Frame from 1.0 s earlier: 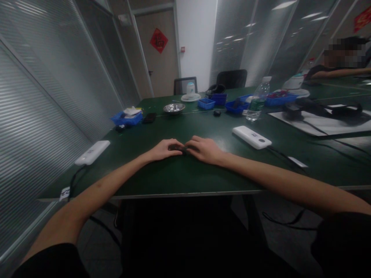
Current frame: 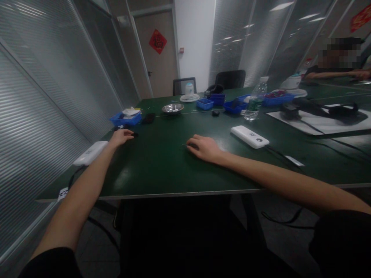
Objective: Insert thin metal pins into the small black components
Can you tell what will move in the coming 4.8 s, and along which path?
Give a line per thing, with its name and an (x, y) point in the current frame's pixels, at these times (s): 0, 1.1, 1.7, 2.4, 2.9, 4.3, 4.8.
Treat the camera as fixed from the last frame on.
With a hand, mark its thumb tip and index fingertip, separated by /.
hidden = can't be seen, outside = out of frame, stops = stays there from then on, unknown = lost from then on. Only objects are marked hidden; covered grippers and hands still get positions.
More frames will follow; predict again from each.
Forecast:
small black component: (135, 134) (135, 135) (135, 135) (135, 135) (133, 135) (176, 149) (178, 152)
right hand: (189, 148)/(188, 145) (189, 152)/(187, 150) (189, 152)/(187, 150) (189, 151)/(188, 148) (189, 151)/(187, 149) (188, 153)/(185, 150) (188, 155)/(184, 151)

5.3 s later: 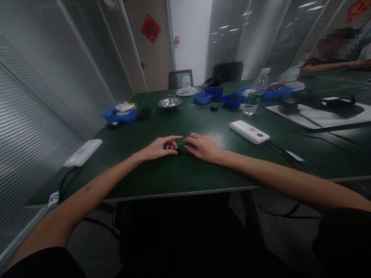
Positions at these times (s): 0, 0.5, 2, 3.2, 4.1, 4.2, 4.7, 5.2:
small black component: (179, 151) (179, 147) (136, 134) (138, 133) (148, 134) (148, 134) (146, 133) (122, 130)
thin metal pin tool: (183, 144) (189, 142) (188, 139) (188, 139) (185, 142) stops
left hand: (177, 154)/(183, 140) (176, 149)/(180, 147) (135, 137)/(137, 126) (138, 135)/(138, 133) (146, 135)/(148, 134) (147, 135)/(148, 136) (147, 135)/(147, 134) (122, 132)/(122, 130)
right hand: (187, 148)/(183, 144) (195, 143)/(193, 145) (194, 144)/(194, 145) (194, 144)/(193, 146) (191, 147)/(186, 143) stops

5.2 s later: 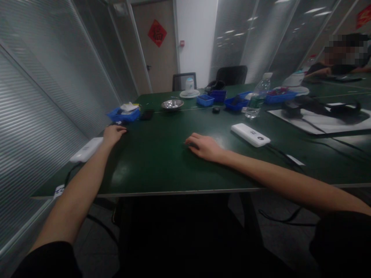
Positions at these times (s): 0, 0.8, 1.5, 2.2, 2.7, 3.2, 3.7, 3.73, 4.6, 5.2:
small black component: (126, 129) (154, 134) (179, 148) (182, 150) (181, 146) (178, 141) (131, 129) stops
left hand: (126, 131)/(126, 129) (152, 135)/(153, 134) (177, 149)/(178, 145) (180, 152)/(184, 141) (179, 149)/(180, 144) (176, 144)/(180, 141) (130, 131)/(131, 128) (129, 131)/(130, 128) (123, 131)/(123, 130) (122, 128)/(121, 126)
right hand: (191, 148)/(187, 144) (190, 149)/(187, 143) (189, 150)/(188, 145) (188, 149)/(187, 142) (192, 141)/(191, 138) stops

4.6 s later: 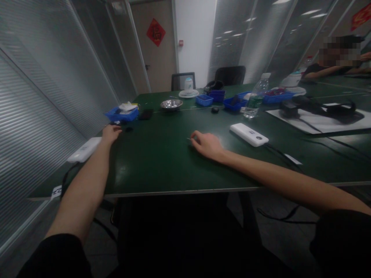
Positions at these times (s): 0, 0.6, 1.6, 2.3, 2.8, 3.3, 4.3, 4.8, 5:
small black component: (129, 129) (129, 129) (130, 128) (176, 139) (182, 142) (182, 143) (189, 146) (181, 138) (161, 131)
left hand: (122, 131)/(121, 130) (121, 127)/(119, 126) (130, 129)/(129, 127) (173, 138)/(175, 136) (181, 144)/(183, 141) (182, 143)/(183, 143) (188, 148)/(188, 146) (180, 139)/(182, 137) (161, 132)/(162, 129)

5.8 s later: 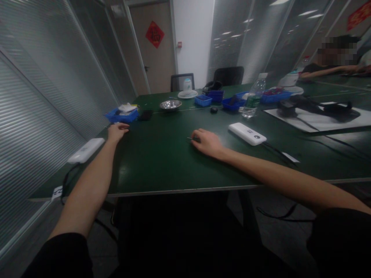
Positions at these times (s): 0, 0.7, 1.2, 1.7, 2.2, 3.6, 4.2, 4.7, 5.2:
small black component: (128, 129) (126, 129) (126, 129) (126, 129) (127, 129) (181, 142) (185, 144) (179, 140) (181, 141)
left hand: (129, 131)/(129, 126) (128, 130)/(129, 127) (128, 130)/(128, 128) (127, 130)/(126, 129) (126, 130)/(127, 128) (180, 141)/(183, 140) (182, 146)/(186, 140) (179, 142)/(181, 139) (180, 141)/(183, 140)

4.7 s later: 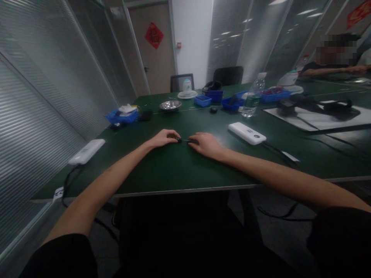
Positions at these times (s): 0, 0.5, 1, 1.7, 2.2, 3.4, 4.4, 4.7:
small black component: (179, 140) (180, 141) (182, 142) (184, 142) (186, 144) (182, 143) (157, 132) (134, 130)
left hand: (179, 142)/(181, 139) (180, 141)/(183, 140) (181, 141)/(184, 140) (183, 143)/(186, 141) (185, 146)/(187, 142) (179, 146)/(186, 143) (158, 133)/(158, 131) (136, 130)/(135, 129)

